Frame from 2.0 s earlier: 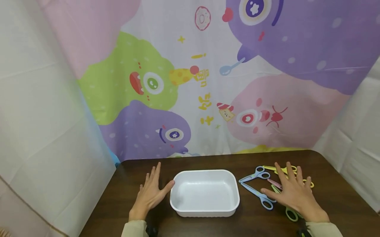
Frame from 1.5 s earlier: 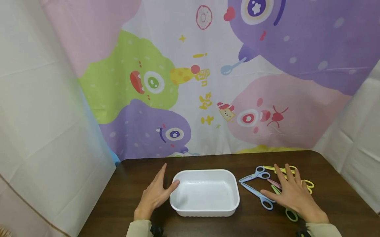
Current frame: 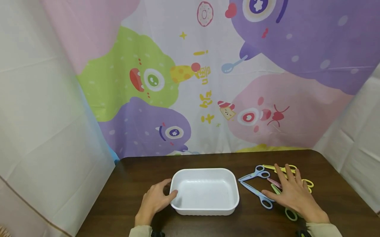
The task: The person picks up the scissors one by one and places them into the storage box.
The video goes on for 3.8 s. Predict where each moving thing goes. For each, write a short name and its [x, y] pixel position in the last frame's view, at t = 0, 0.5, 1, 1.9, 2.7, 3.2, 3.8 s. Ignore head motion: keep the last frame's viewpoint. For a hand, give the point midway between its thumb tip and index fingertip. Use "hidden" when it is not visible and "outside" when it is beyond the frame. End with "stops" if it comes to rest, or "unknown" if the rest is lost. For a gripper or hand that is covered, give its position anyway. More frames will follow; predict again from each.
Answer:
right hand: [264, 174] [264, 174] [265, 175] [271, 179] [283, 168] [296, 171] [298, 177]

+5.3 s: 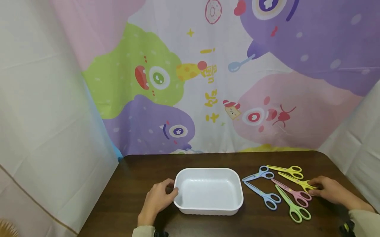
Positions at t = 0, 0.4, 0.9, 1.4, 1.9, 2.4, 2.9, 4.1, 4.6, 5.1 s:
yellow scissors: [299, 182] [299, 181] [297, 181] [296, 182] [297, 180] [298, 177] [294, 174] [279, 172] [266, 169] [257, 163]
right hand: [301, 184] [301, 184] [299, 183] [298, 184] [300, 182] [300, 179] [295, 175] [280, 171] [268, 167] [260, 161]

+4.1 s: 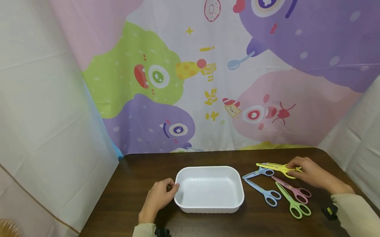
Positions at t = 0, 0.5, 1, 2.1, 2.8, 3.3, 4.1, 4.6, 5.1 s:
yellow scissors: [280, 169] [267, 165] [259, 159] [249, 158] [239, 160] [233, 161] [226, 163] [220, 165] [213, 168]
right hand: [280, 169] [268, 165] [260, 159] [250, 158] [242, 160] [236, 161] [229, 162] [223, 164] [216, 166]

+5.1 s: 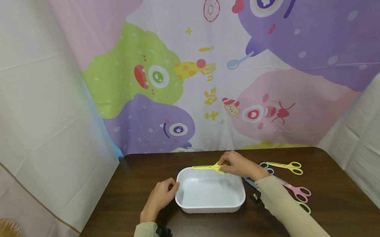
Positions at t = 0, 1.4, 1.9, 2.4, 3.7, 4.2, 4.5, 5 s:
yellow scissors: [213, 168] [205, 171] [203, 174] [201, 178] [198, 188] [198, 190] [199, 193] [199, 193]
right hand: [216, 166] [209, 168] [206, 170] [204, 172] [201, 180] [201, 182] stops

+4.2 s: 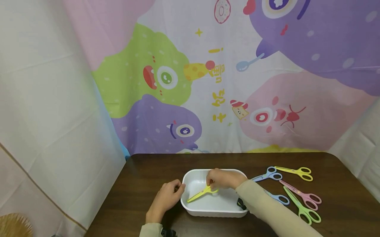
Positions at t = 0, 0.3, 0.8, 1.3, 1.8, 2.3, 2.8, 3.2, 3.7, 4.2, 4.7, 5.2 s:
right hand: [207, 184] [209, 186] [208, 186] [206, 181] [210, 175] [214, 170] [223, 168] [228, 166] [237, 167] [246, 168] [255, 169] [263, 169]

